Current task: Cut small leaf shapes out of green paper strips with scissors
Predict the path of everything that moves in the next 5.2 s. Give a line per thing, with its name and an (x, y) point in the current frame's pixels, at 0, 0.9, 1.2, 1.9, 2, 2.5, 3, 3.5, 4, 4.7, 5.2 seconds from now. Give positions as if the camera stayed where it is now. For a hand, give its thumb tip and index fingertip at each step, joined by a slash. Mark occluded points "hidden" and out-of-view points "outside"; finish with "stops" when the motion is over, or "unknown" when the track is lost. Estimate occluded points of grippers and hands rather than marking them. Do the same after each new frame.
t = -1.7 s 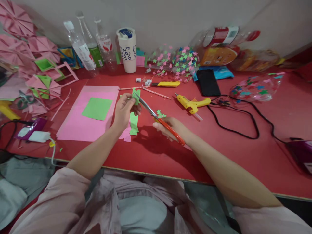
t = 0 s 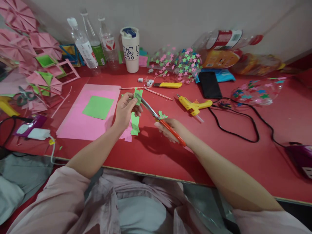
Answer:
small green paper strip: (138, 96) (138, 97) (137, 96) (137, 96) (137, 96) (137, 96) (137, 95) (135, 94) (133, 91) (132, 94) (132, 94)
left hand: (138, 97)/(136, 100) (136, 95)/(135, 102) (136, 97)/(134, 103) (137, 97)/(135, 104) (137, 97)/(135, 104) (137, 97)/(135, 105) (137, 97)/(134, 104) (133, 93)/(132, 100) (135, 93)/(135, 98) stops
right hand: (152, 124)/(162, 130) (152, 124)/(161, 130) (151, 123)/(158, 132) (149, 126)/(157, 134) (149, 126)/(157, 134) (149, 124)/(157, 134) (149, 124)/(158, 134) (148, 125)/(159, 132) (149, 124)/(161, 131) (149, 126)/(158, 133) (149, 127)/(158, 133)

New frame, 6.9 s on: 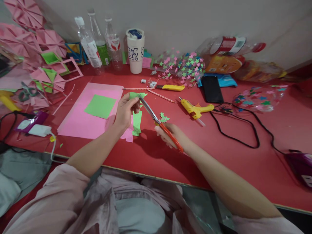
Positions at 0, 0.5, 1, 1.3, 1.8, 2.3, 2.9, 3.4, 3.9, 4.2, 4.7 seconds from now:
red-handled scissors: (159, 123) (160, 122) (160, 122) (161, 122) (161, 122) (159, 122) (160, 123) (160, 122) (168, 113) (167, 114) (171, 112)
small green paper strip: (137, 96) (137, 96) (137, 96) (139, 95) (141, 94) (142, 95) (143, 95) (144, 96) (150, 111) (156, 123) (159, 118)
left hand: (138, 97)/(136, 101) (138, 97)/(136, 101) (138, 98)/(137, 102) (136, 95)/(137, 102) (141, 97)/(141, 105) (143, 99)/(143, 107) (144, 99)/(145, 106) (144, 101)/(145, 107) (151, 113)/(146, 120) (155, 125)/(151, 129) (159, 123)/(156, 125)
right hand: (152, 126)/(160, 134) (153, 125)/(163, 134) (152, 126)/(163, 134) (153, 125)/(162, 133) (153, 124)/(159, 134) (153, 125)/(158, 135) (152, 125)/(159, 135) (152, 124)/(160, 134) (159, 118)/(166, 127) (159, 126)/(164, 128) (159, 121)/(166, 127)

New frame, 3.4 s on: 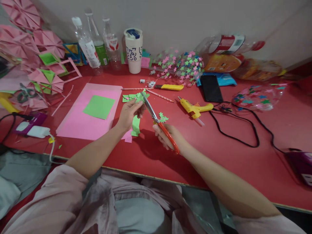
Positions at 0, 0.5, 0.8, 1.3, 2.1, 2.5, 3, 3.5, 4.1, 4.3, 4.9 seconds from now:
red-handled scissors: (158, 122) (167, 112) (165, 114) (169, 112) (157, 122) stops
small green paper strip: (142, 96) (148, 111) (155, 123) (158, 118) (133, 94) stops
left hand: (143, 101)/(143, 108) (149, 113)/(145, 120) (154, 125)/(149, 129) (158, 123)/(154, 125) (136, 96)/(135, 101) stops
right hand: (150, 125)/(158, 134) (158, 118)/(164, 127) (157, 126)/(162, 128) (158, 121)/(164, 127) (150, 128)/(163, 133) stops

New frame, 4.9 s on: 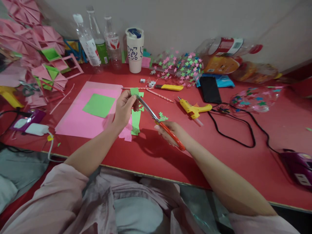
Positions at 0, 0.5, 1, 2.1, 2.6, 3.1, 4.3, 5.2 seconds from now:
left hand: (136, 93)/(134, 100) (136, 94)/(134, 100) (136, 94)/(133, 101) (138, 99)/(137, 101) (137, 99)/(136, 101) (137, 100)/(135, 103) (137, 94)/(135, 99) (137, 94)/(136, 100)

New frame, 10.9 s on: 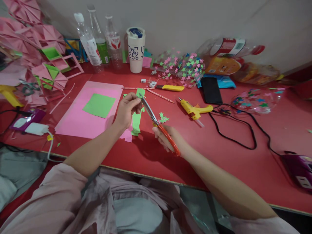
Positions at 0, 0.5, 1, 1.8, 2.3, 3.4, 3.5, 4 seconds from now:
left hand: (140, 99)/(137, 102) (134, 96)/(133, 98) (134, 93)/(133, 98) (139, 97)/(136, 102) (136, 96)/(136, 99) (139, 95)/(137, 101) (137, 94)/(135, 99) (135, 94)/(135, 99)

